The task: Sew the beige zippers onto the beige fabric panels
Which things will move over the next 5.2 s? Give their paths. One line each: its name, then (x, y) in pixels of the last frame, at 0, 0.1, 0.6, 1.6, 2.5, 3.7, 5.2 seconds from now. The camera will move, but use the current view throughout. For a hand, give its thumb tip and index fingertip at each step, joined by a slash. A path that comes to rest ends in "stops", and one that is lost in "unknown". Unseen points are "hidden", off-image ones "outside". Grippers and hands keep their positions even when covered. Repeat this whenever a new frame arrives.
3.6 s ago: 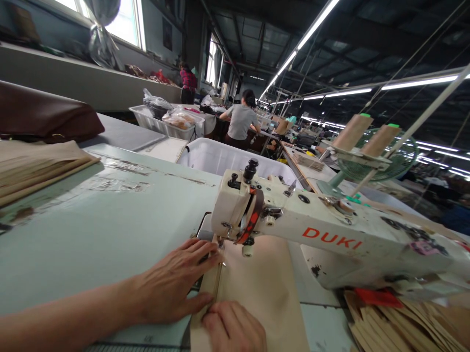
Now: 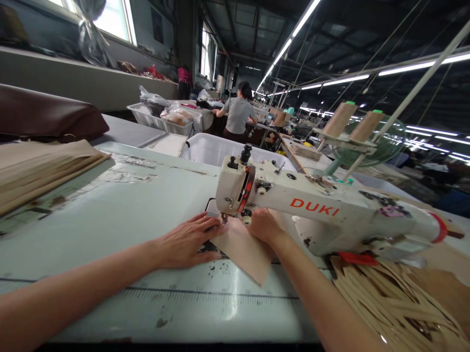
beige fabric panel with zipper: (253, 240) (245, 258) (248, 279) (256, 272) (254, 270) (241, 285) (211, 302)

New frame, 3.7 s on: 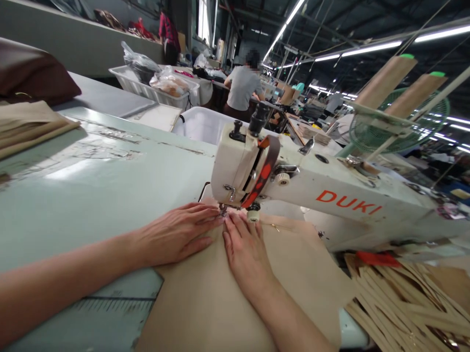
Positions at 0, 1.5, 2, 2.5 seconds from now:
beige fabric panel with zipper: (242, 288) (204, 317) (210, 316) (123, 340)
right hand: (227, 232)/(225, 216) (240, 340)/(243, 297) outside/(241, 320) (265, 301)/(266, 302)

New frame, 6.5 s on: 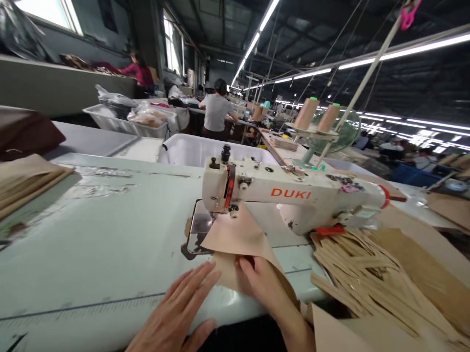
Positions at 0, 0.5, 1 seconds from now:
beige fabric panel with zipper: (244, 249) (278, 289) outside
right hand: (243, 257)/(235, 250) outside/(335, 340) outside

